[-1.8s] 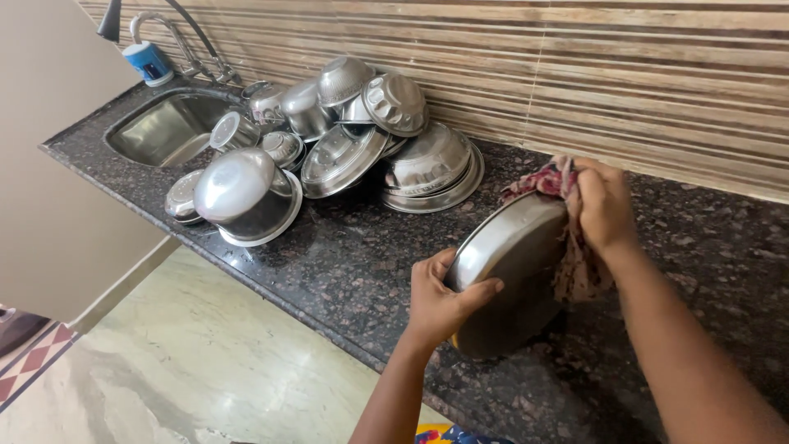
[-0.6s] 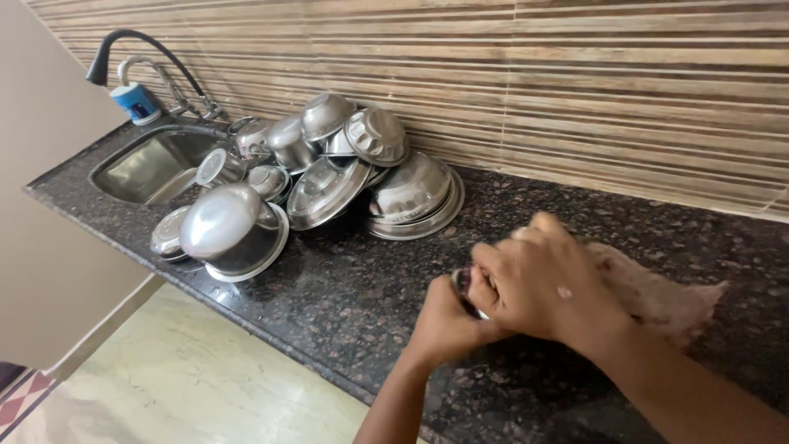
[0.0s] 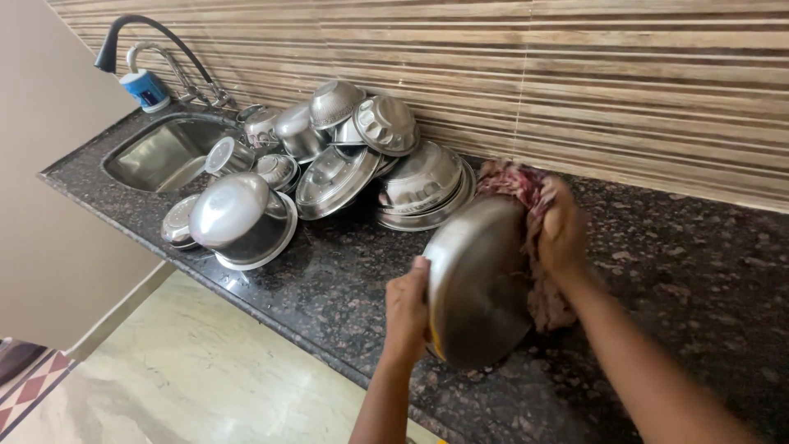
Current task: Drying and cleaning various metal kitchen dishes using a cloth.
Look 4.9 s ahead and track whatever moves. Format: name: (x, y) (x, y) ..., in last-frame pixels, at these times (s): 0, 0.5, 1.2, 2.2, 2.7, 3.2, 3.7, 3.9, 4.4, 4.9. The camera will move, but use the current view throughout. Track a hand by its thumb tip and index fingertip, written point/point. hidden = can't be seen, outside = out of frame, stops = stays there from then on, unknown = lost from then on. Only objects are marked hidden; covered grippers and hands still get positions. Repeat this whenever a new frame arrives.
round steel rimmed plate: (481, 281) (458, 267) (508, 302) (475, 303) (479, 310) (482, 309) (488, 310) (490, 306) (506, 311) (499, 289)
pink and maroon patterned cloth: (534, 234) (508, 328) (577, 301) (538, 269) (543, 290) (538, 320) (544, 289) (563, 294) (558, 360) (555, 314)
left hand: (420, 262)/(438, 299) (387, 257)/(416, 260) (433, 282)/(460, 288) (406, 306)/(411, 249) (408, 279)/(416, 258) (403, 275)/(419, 259) (411, 276)/(426, 256) (416, 277)/(423, 257) (430, 282)/(435, 260) (425, 278)/(423, 259)
right hand: (551, 197)/(540, 182) (447, 336)/(457, 290) (571, 214)/(565, 228) (555, 253)/(541, 255) (453, 276)/(472, 249) (488, 383)/(463, 371) (455, 287)/(455, 259) (499, 284)/(508, 255) (497, 391)/(480, 379) (468, 305)/(452, 279)

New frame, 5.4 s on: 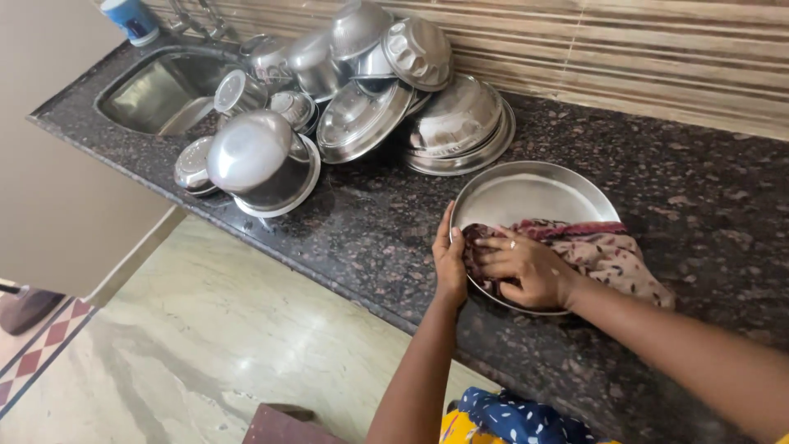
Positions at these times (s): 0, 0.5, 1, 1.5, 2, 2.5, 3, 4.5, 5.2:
round steel rimmed plate: (535, 237) (539, 239) (537, 234) (541, 225) (538, 224) (535, 221) (543, 242) (538, 247) (550, 264)
pink and maroon patterned cloth: (586, 255) (610, 241) (609, 231) (609, 223) (607, 225) (609, 222) (589, 247) (619, 238) (604, 296)
left hand: (459, 225)/(456, 202) (469, 228)/(460, 205) (466, 225)/(460, 202) (474, 226)/(459, 202) (479, 234)/(458, 203) (473, 226)/(457, 199) (472, 226)/(465, 201) (468, 237)/(458, 210) (468, 231)/(472, 214)
right hand: (504, 280)/(483, 270) (530, 204)/(541, 183) (528, 207)/(533, 184) (530, 202)/(533, 181) (528, 201)/(527, 183) (525, 196)/(532, 172) (493, 263)/(478, 232) (533, 217)/(539, 199) (496, 283)/(486, 275)

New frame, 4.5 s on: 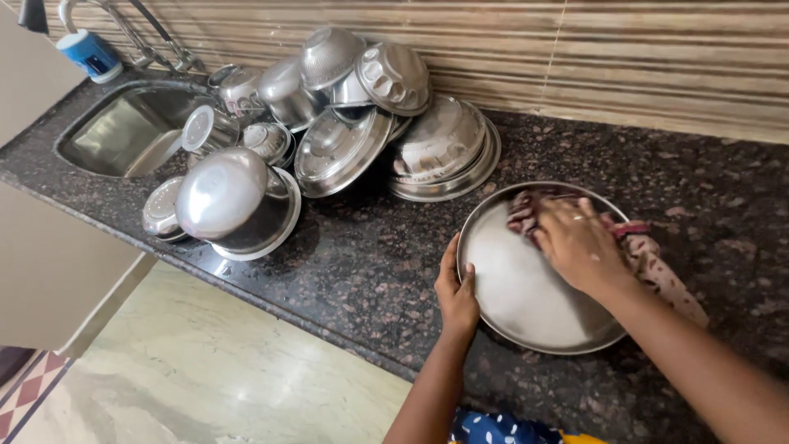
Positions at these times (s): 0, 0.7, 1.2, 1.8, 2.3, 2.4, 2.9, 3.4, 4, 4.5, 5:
round steel rimmed plate: (546, 268) (560, 283) (560, 280) (568, 292) (564, 292) (563, 290) (559, 286) (557, 288) (556, 288) (570, 293) (562, 289)
pink and maroon patterned cloth: (629, 250) (623, 315) (611, 298) (620, 334) (617, 332) (625, 331) (623, 320) (565, 294) (615, 324) (602, 357) (526, 369)
left hand: (472, 263)/(459, 236) (471, 256)/(473, 237) (480, 262)/(472, 235) (478, 251)/(482, 233) (481, 251)/(477, 234) (479, 252)/(476, 233) (451, 239)/(476, 228) (480, 273)/(476, 232) (481, 280)/(451, 231) (488, 281)/(438, 231) (471, 255)/(437, 228)
right hand: (536, 235)/(540, 215) (508, 310)/(496, 301) (565, 254)/(579, 228) (502, 313)/(498, 295) (490, 319)/(488, 306) (523, 356)/(506, 349) (500, 275)/(491, 242) (526, 202)/(523, 209) (643, 260)/(659, 238) (646, 334)/(661, 331) (496, 308)/(496, 321)

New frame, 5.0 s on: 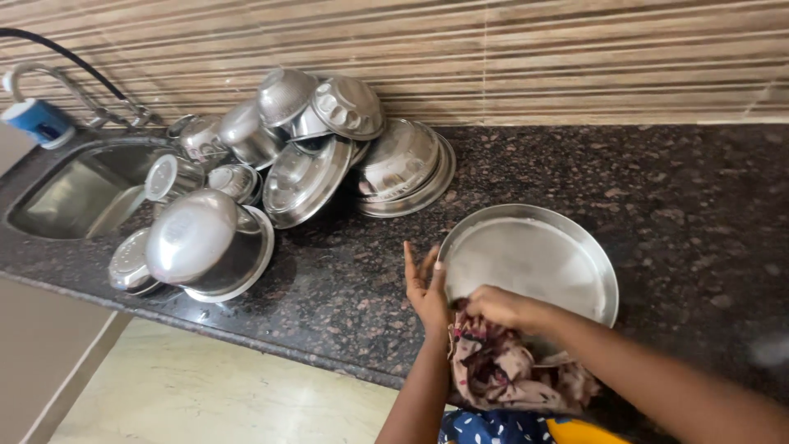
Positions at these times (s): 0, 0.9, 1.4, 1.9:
round steel rimmed plate: (526, 285) (561, 275) (590, 285) (561, 247)
pink and maroon patterned cloth: (505, 368) (680, 277) hidden hidden
left hand: (440, 264)/(404, 242) (482, 304)/(493, 294) (566, 368)/(567, 355) (520, 227)/(523, 222)
right hand: (470, 312)/(472, 325) (764, 235)/(749, 220) unknown

